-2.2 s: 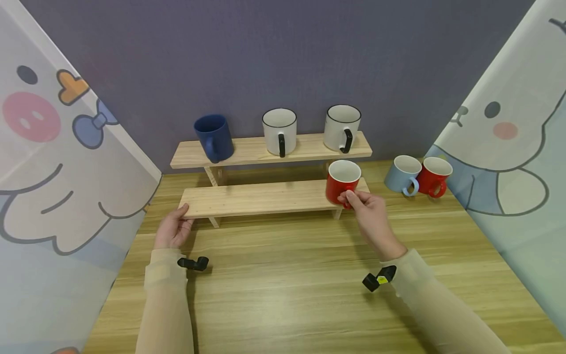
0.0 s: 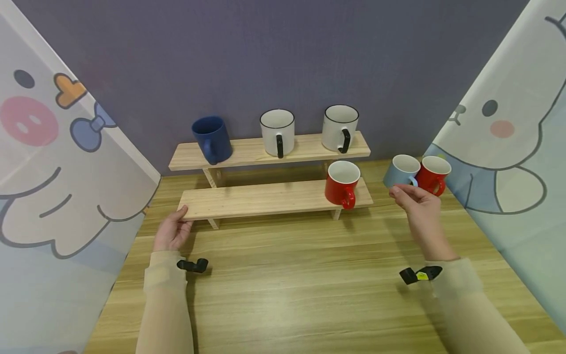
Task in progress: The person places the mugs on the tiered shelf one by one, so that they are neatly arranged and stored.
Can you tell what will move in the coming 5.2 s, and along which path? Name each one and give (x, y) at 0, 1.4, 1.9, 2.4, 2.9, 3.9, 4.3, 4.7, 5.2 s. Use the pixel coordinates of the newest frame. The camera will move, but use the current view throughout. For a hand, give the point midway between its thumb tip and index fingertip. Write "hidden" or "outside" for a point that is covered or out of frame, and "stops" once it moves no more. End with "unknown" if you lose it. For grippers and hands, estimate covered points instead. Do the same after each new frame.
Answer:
light blue mug: (402, 173) (402, 173) (402, 174) (402, 173) (402, 174) (407, 177) (401, 189) (392, 205) (370, 219)
right hand: (397, 189) (418, 184) (415, 182) (413, 182) (412, 183) (422, 189) (424, 204) (421, 221) (404, 235)

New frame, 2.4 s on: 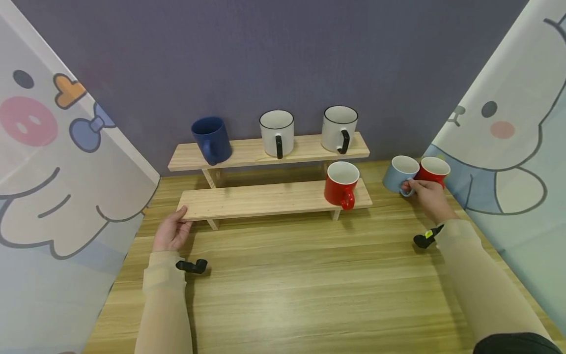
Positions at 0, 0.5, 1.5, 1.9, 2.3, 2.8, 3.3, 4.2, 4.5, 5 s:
light blue mug: (402, 174) (401, 175) (405, 178) (399, 190) (391, 206) (368, 220) (338, 223) (291, 199) (285, 192) (280, 186)
right hand: (412, 183) (411, 184) (421, 190) (423, 205) (420, 221) (403, 236) (368, 239) (301, 217) (287, 207) (275, 199)

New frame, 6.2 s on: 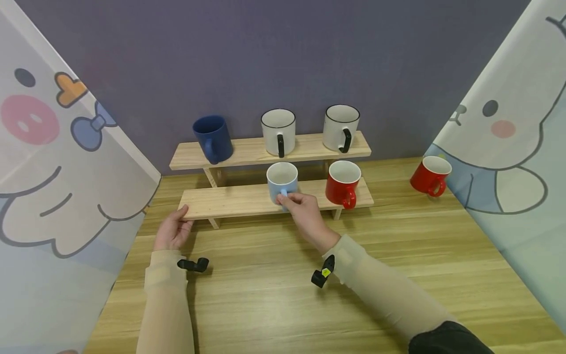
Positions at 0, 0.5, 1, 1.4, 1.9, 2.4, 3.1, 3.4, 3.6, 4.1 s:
right hand: (276, 198) (280, 200) (291, 206) (308, 209) (334, 207) (374, 197) (422, 184) (442, 176) (451, 176) (455, 179)

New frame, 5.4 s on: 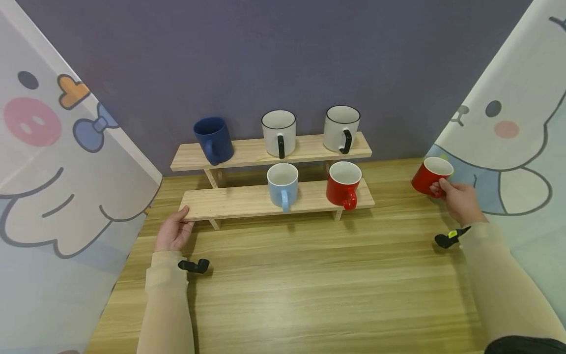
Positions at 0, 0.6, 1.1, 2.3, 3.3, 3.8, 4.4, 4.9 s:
red mug with white interior: (432, 176) (428, 179) (423, 185) (377, 221) (310, 238) (277, 236) (240, 220) (224, 199)
right hand: (444, 182) (446, 187) (447, 200) (410, 235) (336, 250) (298, 250) (250, 237) (221, 215)

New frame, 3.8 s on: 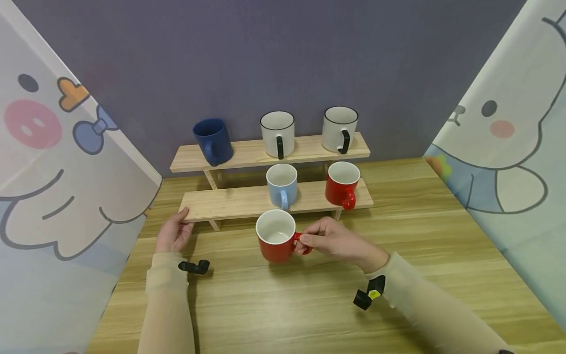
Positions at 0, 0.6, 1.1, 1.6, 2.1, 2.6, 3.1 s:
red mug with white interior: (277, 236) (240, 221) (224, 199) (217, 188) stops
right hand: (297, 250) (250, 238) (221, 216) (204, 204) (203, 203) (204, 203) (216, 208)

